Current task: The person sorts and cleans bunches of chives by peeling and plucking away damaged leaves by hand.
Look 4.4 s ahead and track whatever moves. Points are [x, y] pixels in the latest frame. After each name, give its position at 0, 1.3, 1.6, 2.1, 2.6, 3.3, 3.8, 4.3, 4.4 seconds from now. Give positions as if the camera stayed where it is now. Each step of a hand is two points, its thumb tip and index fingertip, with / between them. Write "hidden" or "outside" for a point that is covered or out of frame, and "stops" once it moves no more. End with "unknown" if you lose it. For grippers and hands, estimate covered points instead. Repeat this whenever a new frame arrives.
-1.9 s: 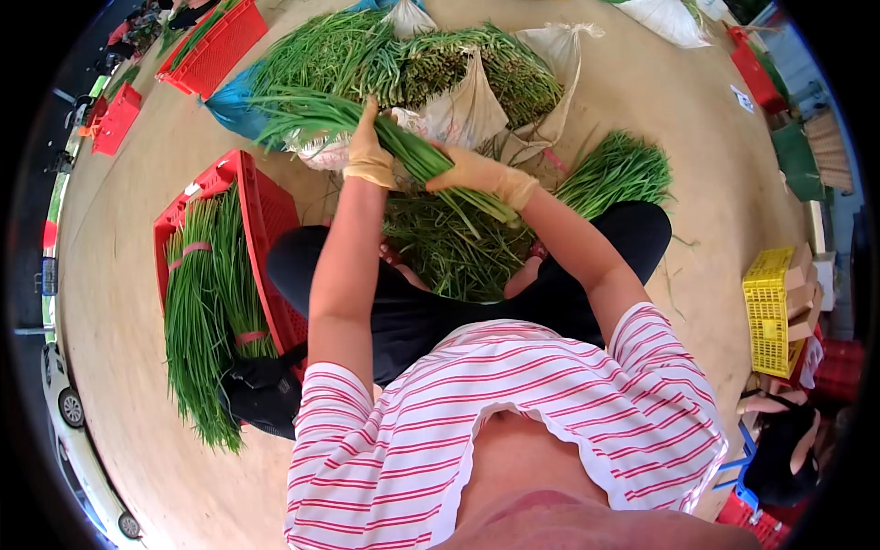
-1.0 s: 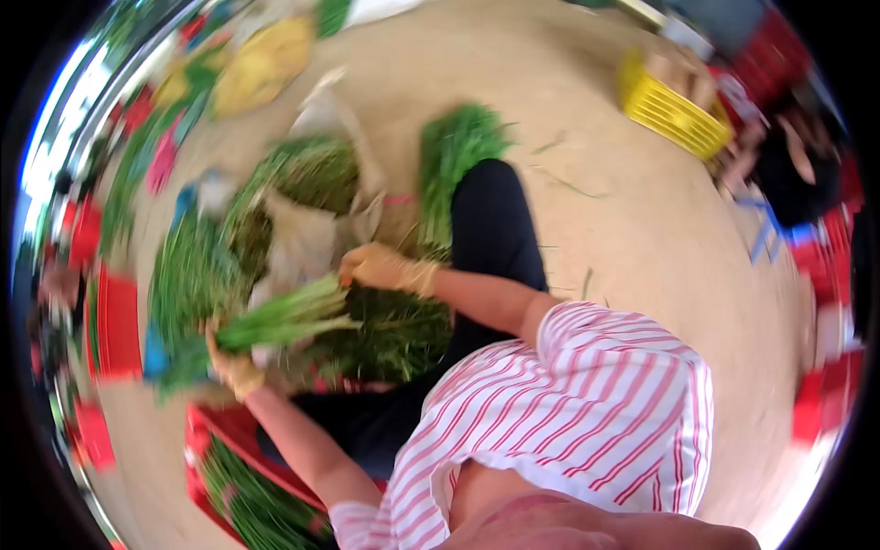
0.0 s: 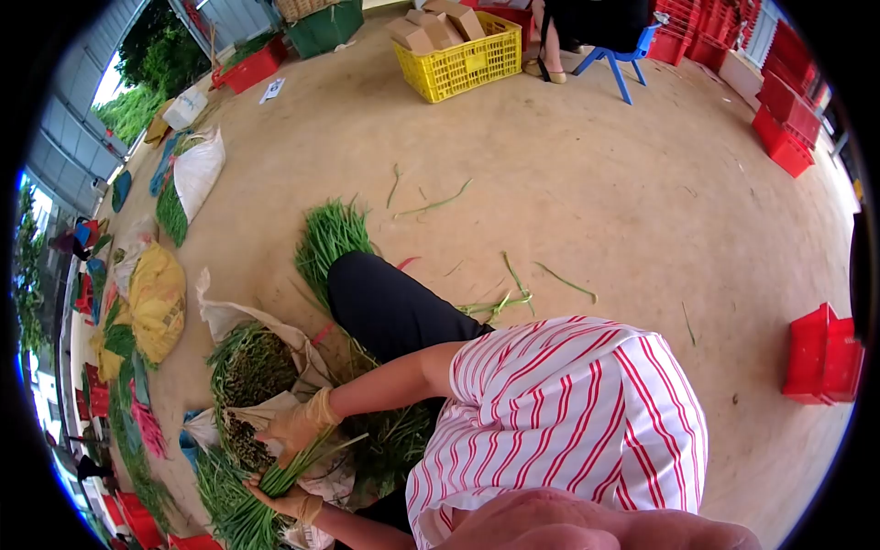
slim bunch of chives with pale stems: [272, 485] [279, 483] [255, 485] [263, 493] [260, 517] [262, 517] [264, 517] [272, 511] [273, 510]
left hand: [252, 488]/[245, 475] [255, 483]/[254, 473] [252, 504]/[242, 463] [243, 501]/[242, 493] [248, 514]/[243, 508] [252, 500]/[244, 498] [254, 501]/[246, 497] unknown
right hand: [291, 458]/[273, 435] [324, 446]/[290, 429] [307, 441]/[304, 431] [271, 399]/[262, 386] [261, 418]/[255, 405] [281, 457]/[269, 459] [254, 456]/[250, 457] [277, 478]/[275, 476] [280, 476]/[278, 471]

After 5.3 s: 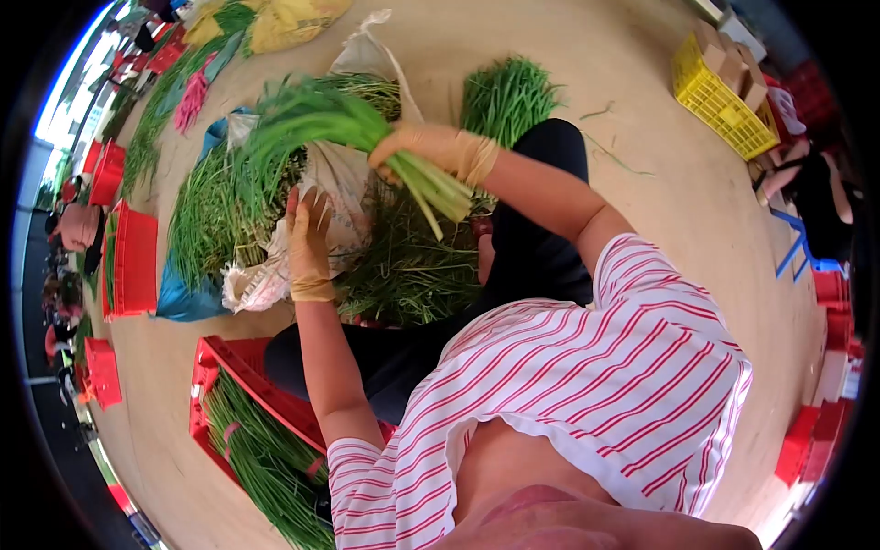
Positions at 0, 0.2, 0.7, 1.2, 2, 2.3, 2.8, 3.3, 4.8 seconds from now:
slim bunch of chives with pale stems: [360, 128] [505, 33] [514, 116] [445, 118] hidden hidden hidden hidden hidden
left hand: [300, 206]/[301, 189] [318, 212]/[322, 199] [334, 240]/[334, 234] [271, 239]/[272, 234] [258, 228]/[262, 226] [239, 237]/[223, 243] [272, 224]/[270, 232] [257, 225]/[261, 222] [216, 229]/[215, 225]
right hand: [375, 162]/[374, 162] [483, 46]/[476, 43] [494, 150]/[520, 142] [393, 103]/[396, 96] [271, 219]/[243, 228] [221, 209]/[218, 204] [224, 214]/[217, 210] [267, 222]/[220, 225] [221, 209]/[213, 203]

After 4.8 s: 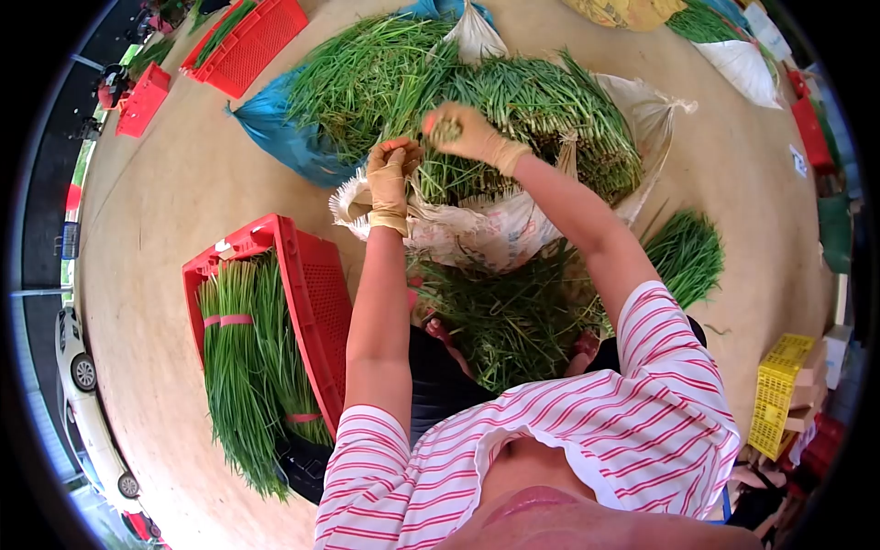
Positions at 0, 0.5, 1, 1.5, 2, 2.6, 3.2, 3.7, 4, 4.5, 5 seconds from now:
thick bunch of leafy chives: [437, 118] [552, 112] [560, 317] [576, 274] [477, 276] [388, 317] [392, 341] [392, 362] [377, 345] [377, 294] [373, 281]
left hand: [407, 150]/[409, 144] [475, 285]/[593, 208] [563, 385]/[584, 348] [580, 360]/[569, 303] [525, 306]/[515, 286] [285, 320]/[280, 304] [279, 349]/[275, 338] [297, 373]/[290, 354] [270, 351]/[267, 337] [260, 304]/[257, 295] [264, 280]/[272, 279]
right hand: [435, 141]/[431, 123] [612, 217]/[612, 155] [621, 433]/[622, 388] [549, 345]/[560, 307] [522, 349]/[534, 320] [562, 320]/[558, 305] [531, 303]/[530, 296] [500, 306]/[500, 305] [622, 279]/[608, 294] [564, 305]/[553, 308] [581, 312]/[573, 322]

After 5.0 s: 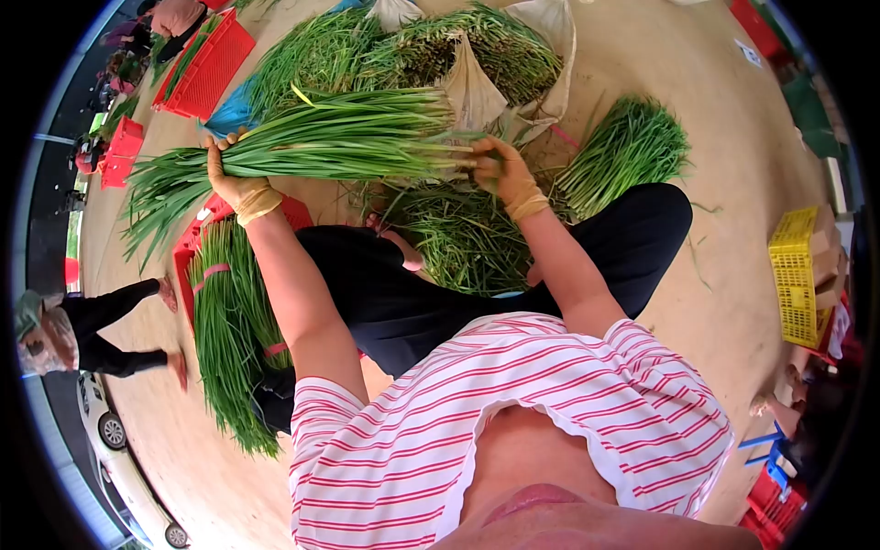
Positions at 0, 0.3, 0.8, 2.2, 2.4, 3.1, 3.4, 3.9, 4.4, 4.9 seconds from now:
thick bunch of leafy chives: [296, 146] [295, 141] [290, 143] [308, 134] [315, 136] [312, 132] [310, 133] [313, 131] [297, 136] [291, 136]
left hand: [213, 146]/[217, 143] [212, 148]/[222, 151] [214, 154]/[222, 157] [234, 132]/[239, 137] [240, 130]/[244, 134] [233, 144]/[236, 145] [233, 145]/[236, 147] [240, 133]/[245, 137] [226, 147]/[231, 149] [229, 145]/[233, 148]
right hand: [490, 135]/[484, 145] [523, 135]/[517, 144] [505, 130]/[499, 137] [416, 139]/[416, 135] [421, 126]/[419, 122] [465, 104]/[467, 87] [521, 94]/[505, 97] [376, 164]/[375, 173] [518, 230]/[526, 229] [406, 138]/[395, 145]

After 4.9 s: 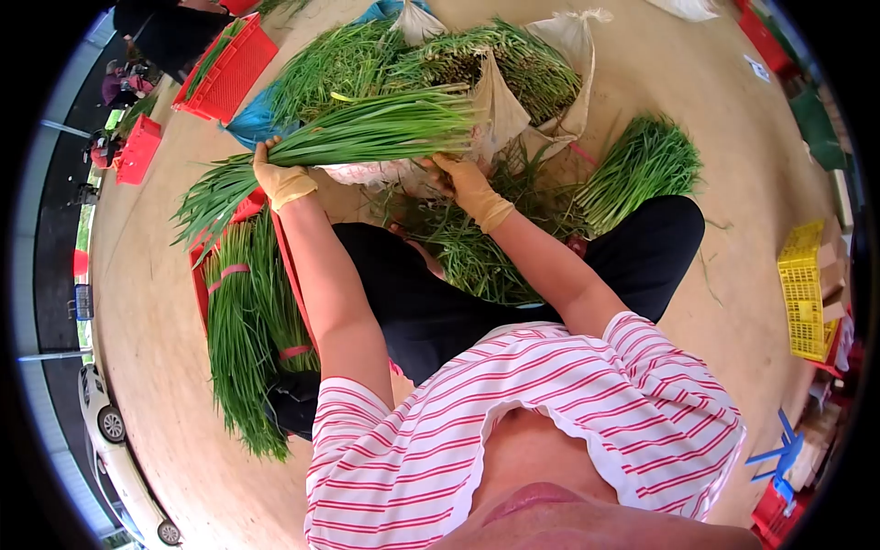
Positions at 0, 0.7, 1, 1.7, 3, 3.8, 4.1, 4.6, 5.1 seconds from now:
thick bunch of leafy chives: [323, 140] [316, 147] [312, 152] [317, 152] [319, 159] [324, 160] [323, 161] [324, 156] [334, 157]
left hand: [260, 145]/[264, 148] [240, 147]/[251, 153] [238, 149]/[252, 154] [241, 150]/[251, 148] [244, 155]/[243, 144] [248, 152]/[246, 141] [247, 154]/[243, 142] [263, 141]/[259, 129] [262, 142]/[260, 131]
right hand: [438, 149]/[426, 156] [474, 149]/[472, 150] [444, 132]/[448, 128] [428, 156]/[430, 146] [429, 143]/[432, 135] [477, 115]/[482, 104] [499, 113]/[494, 121] [448, 132]/[447, 122] [479, 131]/[473, 127]

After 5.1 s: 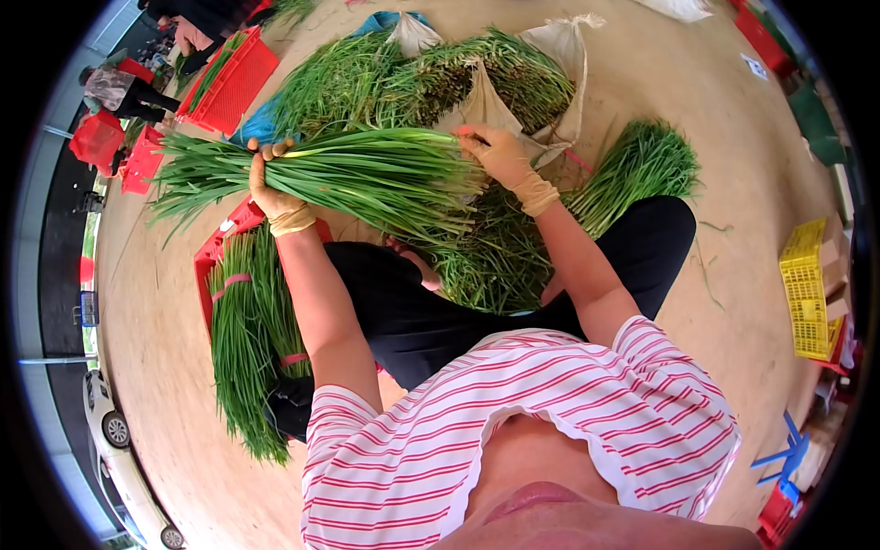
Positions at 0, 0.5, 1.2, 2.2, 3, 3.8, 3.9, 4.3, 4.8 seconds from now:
thick bunch of leafy chives: [326, 172] [327, 171] [320, 159] [307, 172] [309, 170] [310, 165] [309, 167] [375, 129] [334, 137]
left hand: [258, 158]/[255, 148] [262, 155]/[259, 144] [283, 136]/[281, 123] [244, 162]/[241, 156] [242, 165]/[241, 160] [253, 154]/[250, 150] [256, 151]/[251, 146] [372, 102]/[364, 92] [299, 108]/[293, 97]
right hand: [465, 143]/[460, 139] [445, 159]/[444, 145] [402, 172]/[396, 169] [493, 176]/[501, 166] [445, 139]/[444, 134] [457, 141]/[450, 147] [486, 130]/[481, 127] [401, 166]/[396, 142] [456, 80]/[450, 82]

